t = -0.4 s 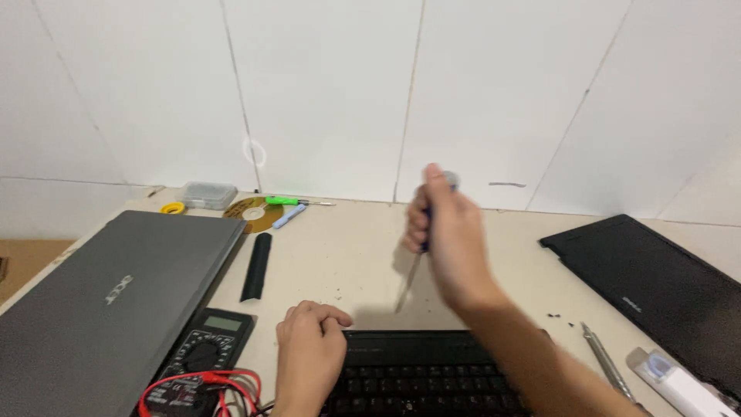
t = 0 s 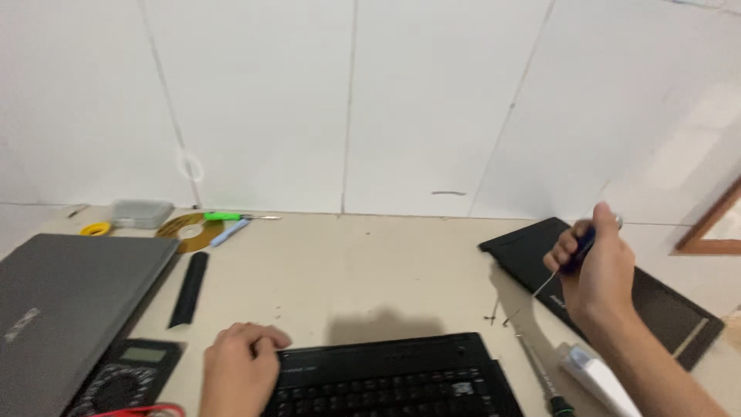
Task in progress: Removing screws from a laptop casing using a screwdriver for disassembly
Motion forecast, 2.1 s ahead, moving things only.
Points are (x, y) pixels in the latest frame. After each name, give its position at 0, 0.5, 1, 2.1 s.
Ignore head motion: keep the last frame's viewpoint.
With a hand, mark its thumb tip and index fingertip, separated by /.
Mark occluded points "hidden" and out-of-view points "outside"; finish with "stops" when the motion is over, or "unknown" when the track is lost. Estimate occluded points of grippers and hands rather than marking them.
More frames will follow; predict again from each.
blue-handled screwdriver: (560, 268) (582, 292) (574, 309) (601, 332)
right hand: (600, 204)/(580, 236) (600, 253)/(602, 274) (583, 298)/(564, 302) (597, 344)/(582, 331)

